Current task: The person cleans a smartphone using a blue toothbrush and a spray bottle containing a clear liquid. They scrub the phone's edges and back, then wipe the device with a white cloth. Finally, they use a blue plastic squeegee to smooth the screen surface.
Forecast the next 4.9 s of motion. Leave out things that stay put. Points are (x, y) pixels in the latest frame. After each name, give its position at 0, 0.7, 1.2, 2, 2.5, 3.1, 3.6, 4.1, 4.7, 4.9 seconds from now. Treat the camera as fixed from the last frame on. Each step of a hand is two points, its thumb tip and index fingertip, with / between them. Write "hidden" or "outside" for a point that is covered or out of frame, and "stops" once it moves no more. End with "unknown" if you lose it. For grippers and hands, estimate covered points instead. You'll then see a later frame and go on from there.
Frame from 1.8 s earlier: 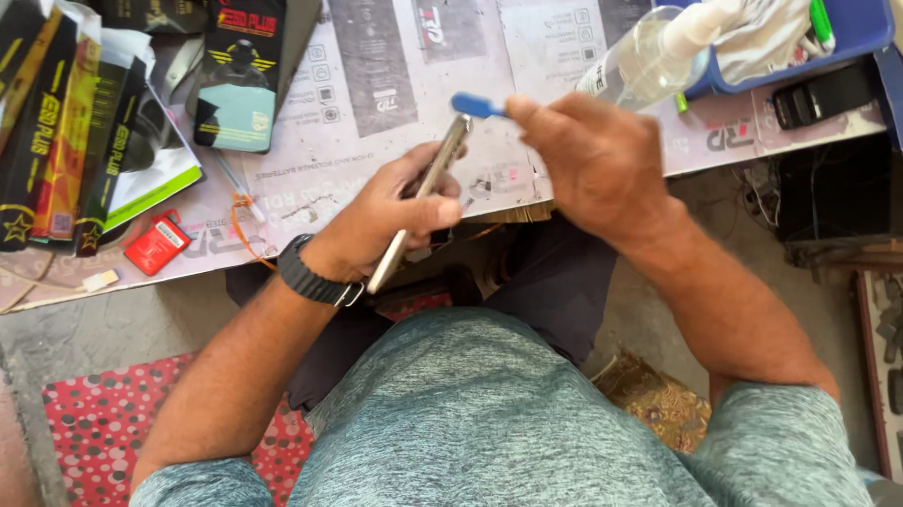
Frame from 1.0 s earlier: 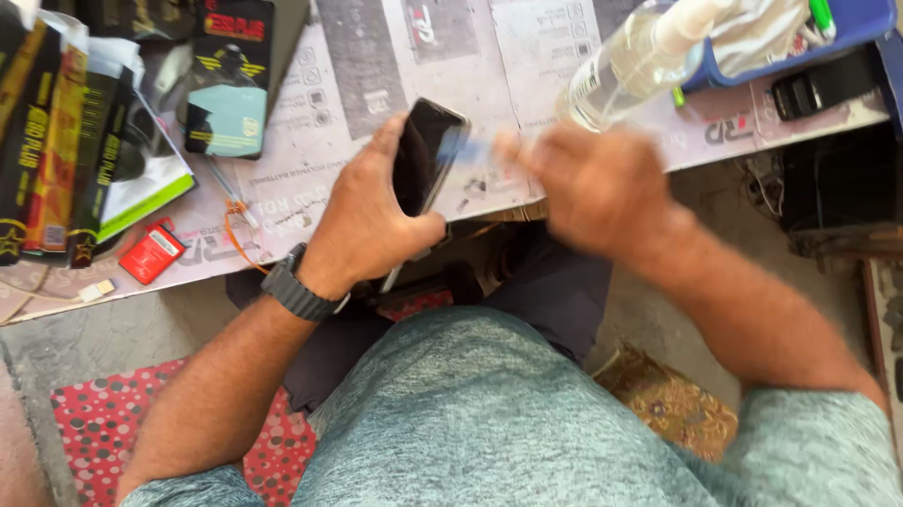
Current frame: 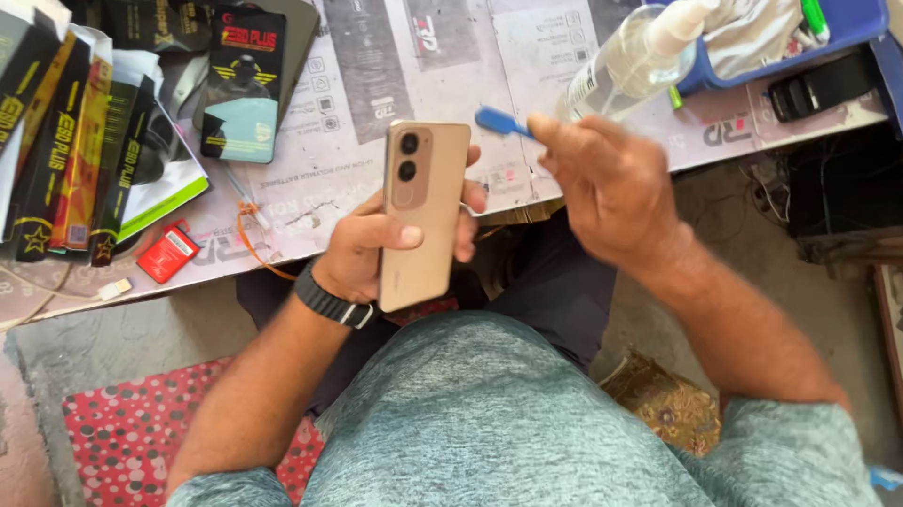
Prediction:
gold smartphone: (422, 215) (426, 261) (419, 234) (438, 262) (443, 261) (444, 264) (439, 272) (431, 277) stops
blue toothbrush: (522, 130) (455, 218) (500, 191) (512, 238) (527, 235) (509, 246) (504, 243) (460, 197) (477, 223) (475, 216)
left hand: (411, 236)/(473, 154) (415, 283)/(473, 251) (421, 283)/(446, 186) (447, 287)/(457, 191) (448, 288)/(461, 190) (444, 285)/(460, 191) (440, 292)/(486, 237) (433, 285)/(477, 253) stops
right hand: (539, 154)/(525, 140) (491, 200)/(458, 190) (525, 211)/(509, 189) (541, 239)/(517, 216) (549, 237)/(526, 222) (538, 233)/(520, 217) (512, 232)/(486, 219) (487, 216)/(460, 197) (509, 208)/(493, 196) (509, 213)/(491, 196)

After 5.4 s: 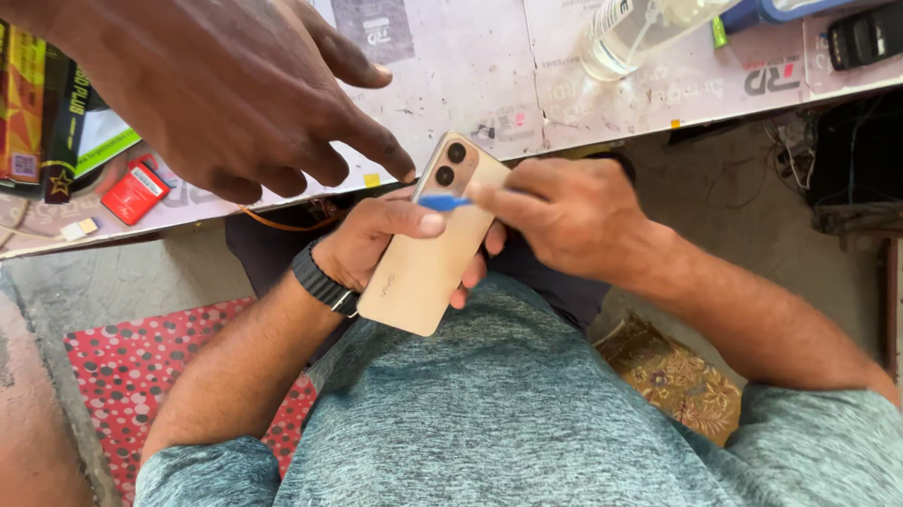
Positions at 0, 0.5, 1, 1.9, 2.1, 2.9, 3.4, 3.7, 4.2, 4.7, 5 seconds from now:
gold smartphone: (432, 235) (429, 231) (435, 228) (406, 151) (368, 127) (475, 71) (447, 95) (465, 111) (458, 109) stops
blue toothbrush: (468, 203) (470, 167) (472, 211) (492, 97) (603, 33) stops
clear spray bottle: (645, 27) (645, 27) (645, 27) (645, 27) (645, 27) (770, 155) (709, 188) (690, 186) (607, 148) (606, 165) (621, 148)
left hand: (435, 221)/(490, 221) (419, 246)/(500, 226) (427, 244)/(490, 213) (401, 164)/(466, 132) (371, 124)/(428, 103) (483, 54)/(473, 44) (457, 81)/(444, 74) (494, 107)/(444, 25) (572, 233)/(543, 138) (583, 248)/(532, 159) (535, 236)/(502, 153)
right hand: (507, 185)/(478, 168) (500, 194)/(483, 188) (512, 195)/(477, 177) (524, 135)/(517, 85) (597, 111)/(722, 57) (744, 176)/(836, 13) (750, 183)/(705, 65) (734, 180)/(689, 63) (622, 192)/(694, 4) (681, 173)/(649, 14) (569, 200)/(636, 51)

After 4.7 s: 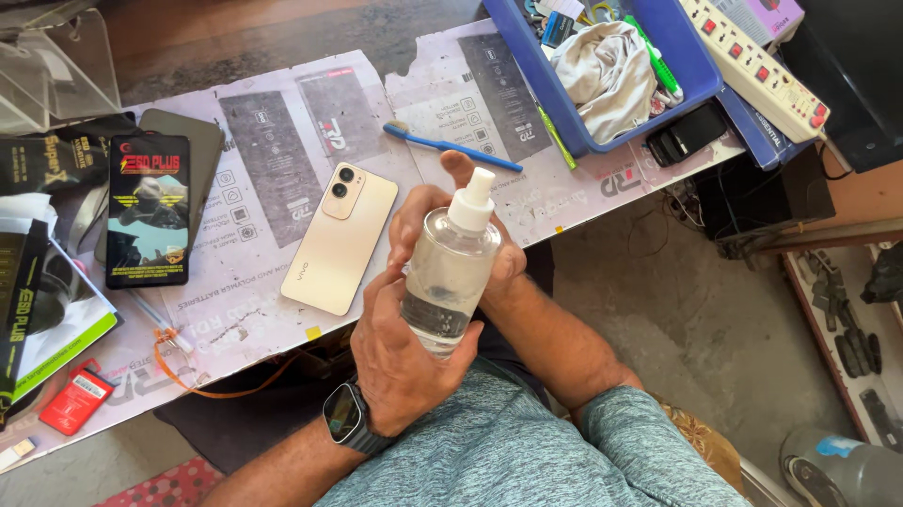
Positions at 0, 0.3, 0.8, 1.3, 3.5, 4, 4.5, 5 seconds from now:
gold smartphone: (340, 238) (340, 238) (345, 252) (343, 250) (332, 248) (324, 272) (318, 267) (319, 266)
clear spray bottle: (450, 270) (456, 259) (442, 234) (442, 235) (451, 76) stops
white cloth: (605, 77) (605, 77) (605, 77) (605, 77) hidden (366, 294) (368, 285) (384, 292)
left hand: (474, 329)/(395, 275) (430, 330)/(375, 272) (359, 312)/(296, 270) (359, 312)/(295, 270) (347, 304)/(287, 271) (347, 313)/(278, 279) (342, 309)/(275, 280) (342, 308)/(275, 280)
right hand: (505, 267)/(442, 151) (432, 304)/(427, 193) (398, 256)/(354, 181) (395, 253)/(359, 186) unknown

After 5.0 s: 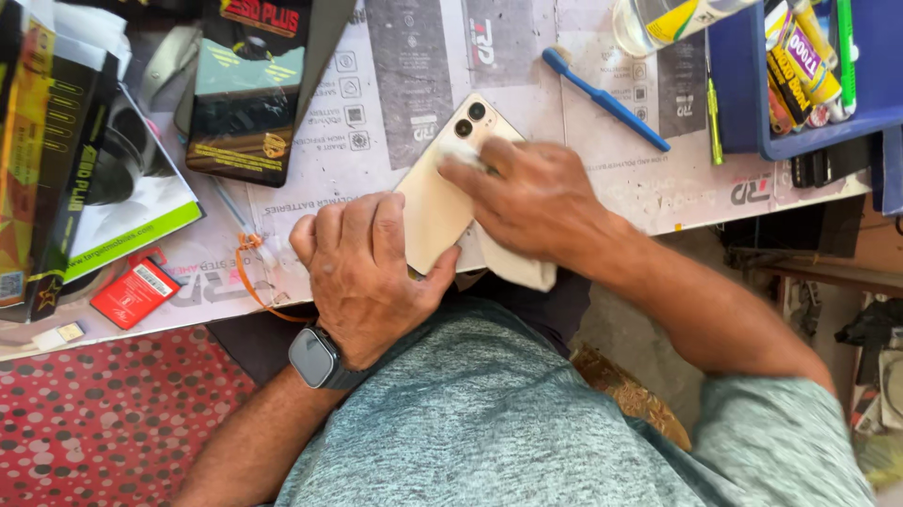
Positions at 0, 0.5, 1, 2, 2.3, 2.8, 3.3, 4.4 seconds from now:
white cloth: (508, 246) (505, 245) (507, 227) (529, 209) (533, 208) (536, 226) (524, 227) (527, 217)
right hand: (469, 187)/(444, 157) (476, 174)/(450, 141) (473, 149)/(452, 121) (505, 131)/(480, 99) (514, 132)/(494, 102) (512, 141)/(498, 111) (485, 145)/(471, 122) (491, 141)/(473, 113)

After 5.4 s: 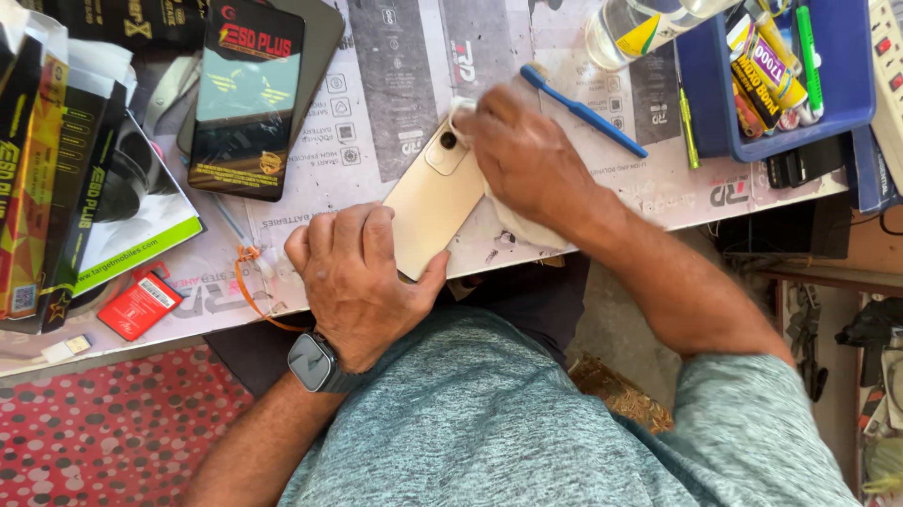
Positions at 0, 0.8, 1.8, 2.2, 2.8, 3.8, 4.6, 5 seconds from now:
white cloth: (519, 220) (522, 208) (420, 138) (412, 155) (413, 145) (473, 149) (416, 141) (452, 118)
right hand: (479, 142)/(467, 125) (460, 133)/(450, 123) (460, 161)/(439, 152) (438, 171)/(421, 152) (440, 176)/(417, 150) (490, 179)/(471, 157) (446, 193)/(423, 162) (469, 152)/(452, 133)

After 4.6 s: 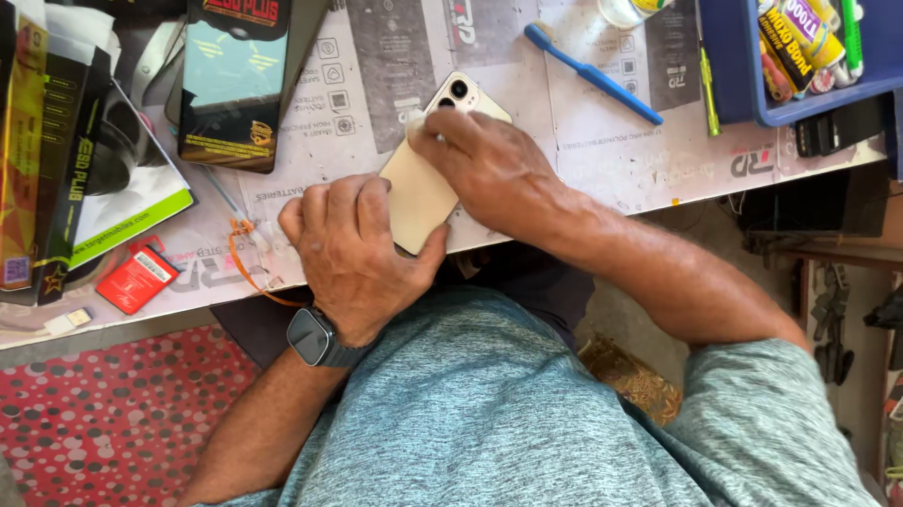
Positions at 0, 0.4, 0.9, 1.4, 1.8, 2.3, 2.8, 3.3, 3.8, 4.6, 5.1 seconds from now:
white cloth: (415, 123) (453, 98) (448, 85) (507, 158) (501, 165) (427, 94) (513, 156) (510, 166) (514, 178) (511, 192) (495, 198)
right hand: (447, 176)/(423, 144) (471, 133)/(453, 114) (465, 110)/(454, 107) (456, 102)/(450, 96) (444, 105)/(441, 100) (452, 113)/(449, 112) (482, 100)/(472, 59) (472, 104)/(465, 76) (482, 114)/(463, 90) (481, 125)/(462, 114) (440, 138)/(417, 117)

